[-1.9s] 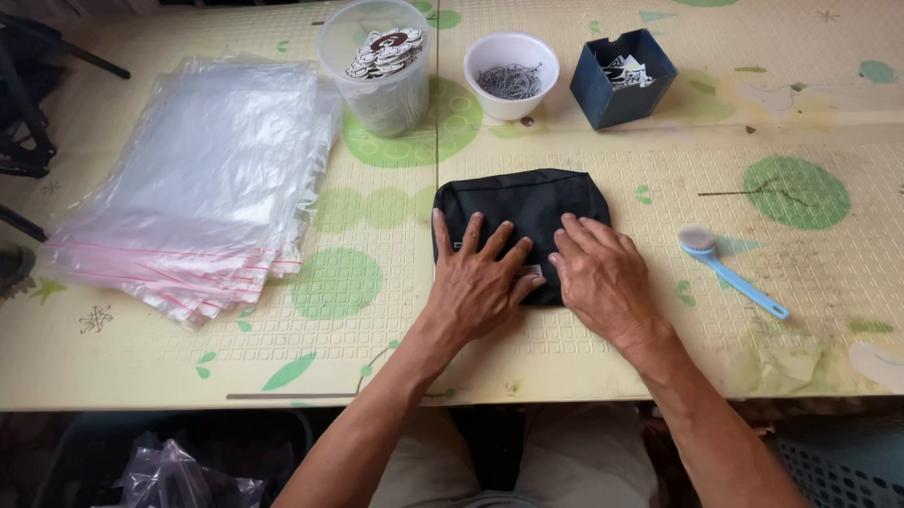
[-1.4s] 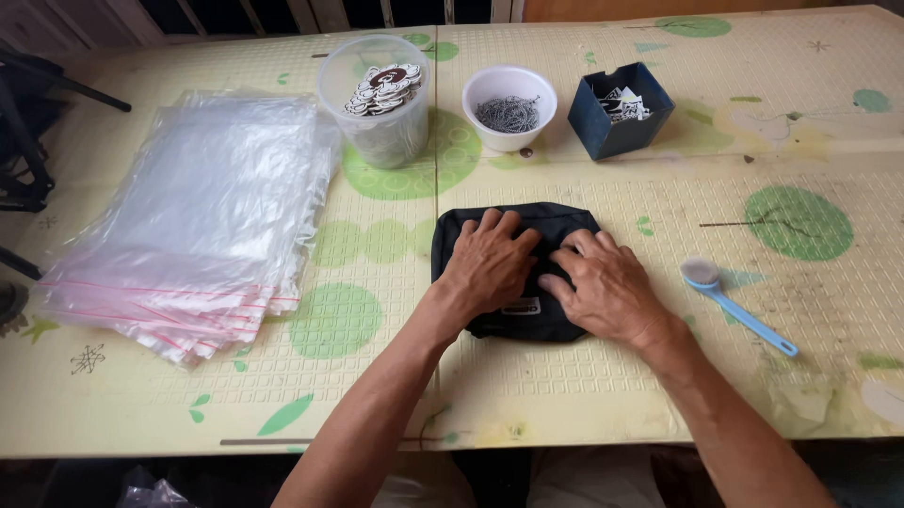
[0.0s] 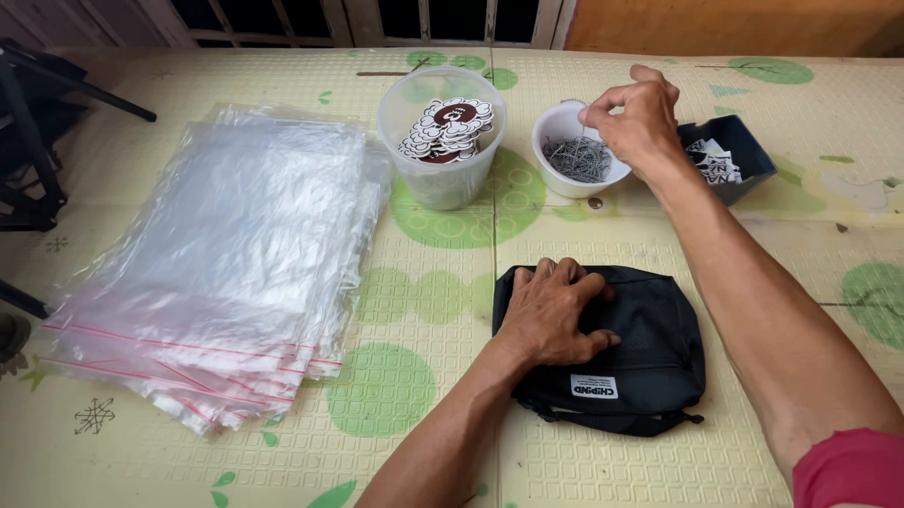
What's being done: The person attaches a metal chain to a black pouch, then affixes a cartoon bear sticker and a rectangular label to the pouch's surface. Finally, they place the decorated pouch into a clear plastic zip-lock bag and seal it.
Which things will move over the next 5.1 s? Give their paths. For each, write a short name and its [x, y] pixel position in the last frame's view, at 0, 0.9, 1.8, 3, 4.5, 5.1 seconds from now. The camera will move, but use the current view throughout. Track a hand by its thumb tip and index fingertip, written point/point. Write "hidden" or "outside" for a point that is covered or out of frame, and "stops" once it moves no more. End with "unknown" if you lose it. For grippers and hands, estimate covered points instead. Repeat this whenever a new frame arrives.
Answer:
thin metal chain: [576, 106] [632, 245] [601, 275] [589, 278] [584, 288] [584, 284]
left hand: [615, 341]/[608, 299] [622, 278]/[591, 259] [594, 271]/[579, 238] [586, 255]/[557, 230] [579, 276]/[567, 246] [576, 269]/[561, 236]
right hand: [580, 117]/[587, 114] [648, 231]/[649, 238] [596, 275]/[597, 268] [589, 281]/[586, 283] [588, 291]/[585, 292] [593, 289]/[590, 290]

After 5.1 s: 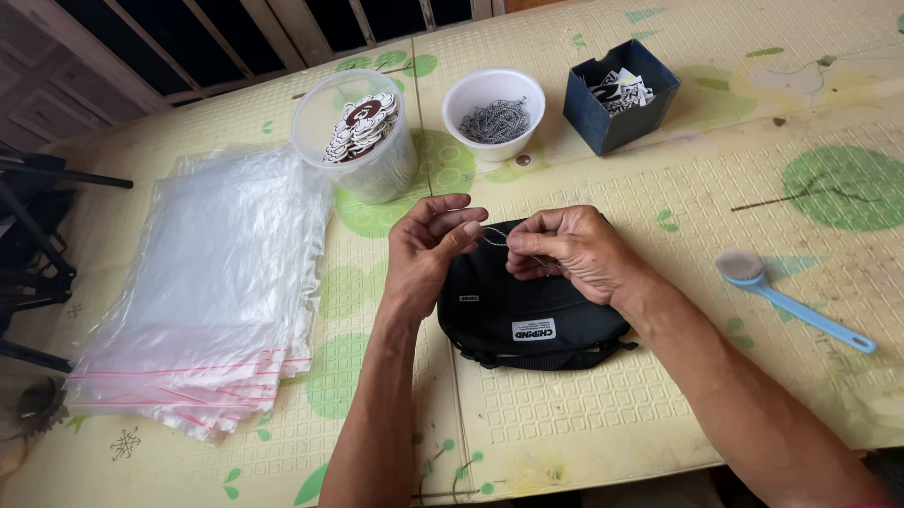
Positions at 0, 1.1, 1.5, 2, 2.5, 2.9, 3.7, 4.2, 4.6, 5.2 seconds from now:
thin metal chain: [497, 237] [503, 246] [511, 226] [590, 261] [665, 347] [635, 320] [629, 314] [620, 316] [603, 340] [599, 342]
left hand: [480, 224]/[467, 198] [486, 234]/[478, 204] [507, 225]/[493, 204] [585, 256]/[560, 234] [616, 364]/[624, 353] [625, 351]/[621, 356] [621, 354]/[616, 346] [589, 323]/[589, 314] [582, 331]/[585, 316] [586, 338]/[586, 324]
right hand: [507, 239]/[510, 241] [510, 248]/[511, 251] [499, 242]/[514, 220] [595, 260]/[588, 264] [666, 341]/[667, 344] [640, 315]/[639, 314] [629, 311]/[629, 310] [626, 318]/[627, 319] [613, 337]/[615, 342] [607, 339]/[611, 347]

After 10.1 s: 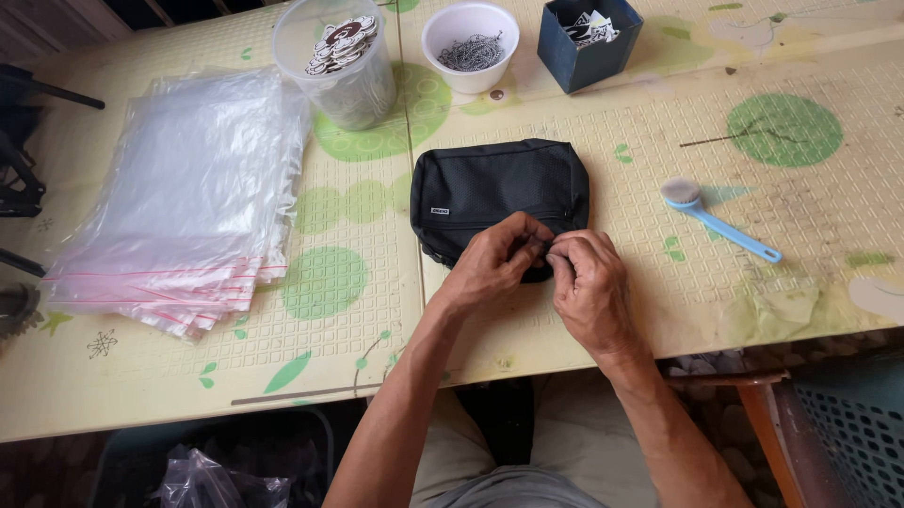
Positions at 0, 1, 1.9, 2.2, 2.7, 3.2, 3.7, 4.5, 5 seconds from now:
thin metal chain: [547, 251] [549, 252] [557, 256] [561, 260] [560, 256] [558, 260] [563, 265] [551, 256] [547, 253]
left hand: [537, 248]/[548, 237] [537, 251]/[543, 238] [541, 244]/[541, 235] [544, 247]/[539, 235] [538, 243]/[532, 231] stops
right hand: [552, 249]/[554, 257] [553, 255]/[561, 253] [565, 256]/[561, 248] [574, 242]/[558, 245] [549, 248]/[548, 244] [542, 256]/[545, 247] [545, 264]/[554, 238] [545, 256]/[542, 244] [549, 255]/[545, 259]

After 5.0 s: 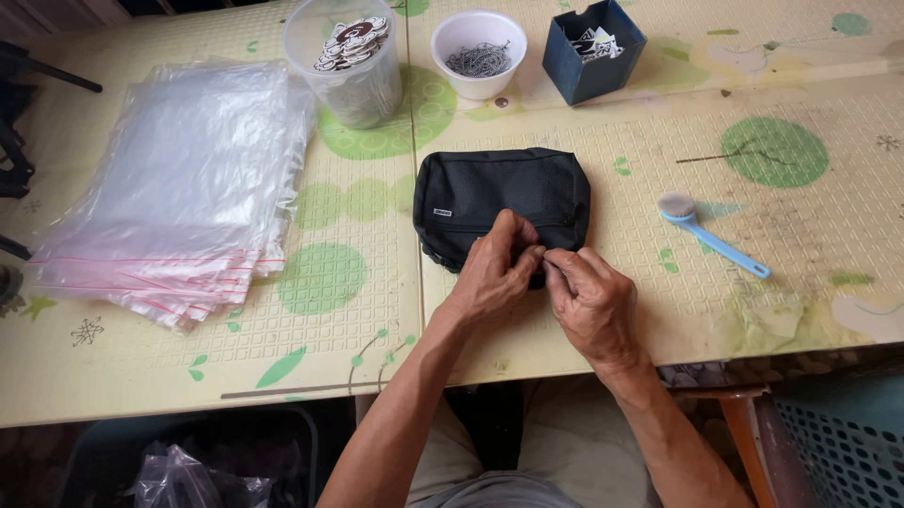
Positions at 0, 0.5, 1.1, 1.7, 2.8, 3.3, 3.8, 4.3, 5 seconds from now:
thin metal chain: [548, 258] [565, 266] [554, 260] [560, 256] stops
cartoon bear sticker: hidden hidden hidden hidden hidden hidden [367, 27] [353, 31] [330, 10]
left hand: [539, 251]/[532, 241] [544, 261]/[539, 238] [543, 254]/[541, 240] [538, 242]/[539, 236] [530, 227]/[530, 223] [454, 138]/[445, 143] [375, 49]/[362, 15] [317, 32]/[329, 10] [334, 25]/[316, 16]

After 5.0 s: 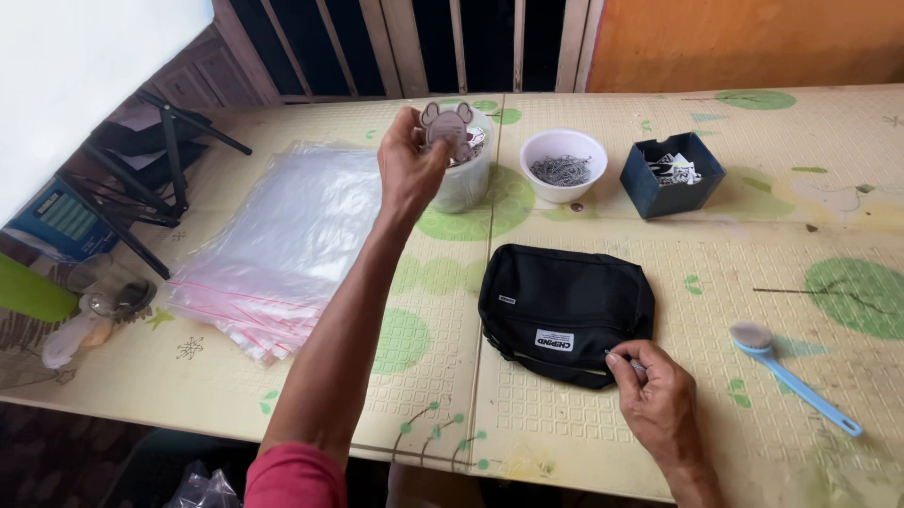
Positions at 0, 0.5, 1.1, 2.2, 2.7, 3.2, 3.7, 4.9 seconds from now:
cartoon bear sticker: [446, 130] [566, 324] [596, 340] [606, 369] [600, 363] [609, 369] [600, 394] [595, 370]
left hand: [447, 140]/[435, 133] [571, 332]/[557, 303] [603, 345]/[596, 344] [603, 354]/[602, 370] [606, 344]/[601, 317] [607, 346]/[609, 335] [610, 361]/[606, 360] [615, 377]/[589, 336]
right hand: [612, 358]/[614, 363] [613, 353]/[610, 357] [619, 353]/[615, 353] [621, 349]/[616, 345] [617, 353]/[615, 351] [644, 347]/[616, 348] [612, 350]/[615, 356] [616, 354]/[614, 361]

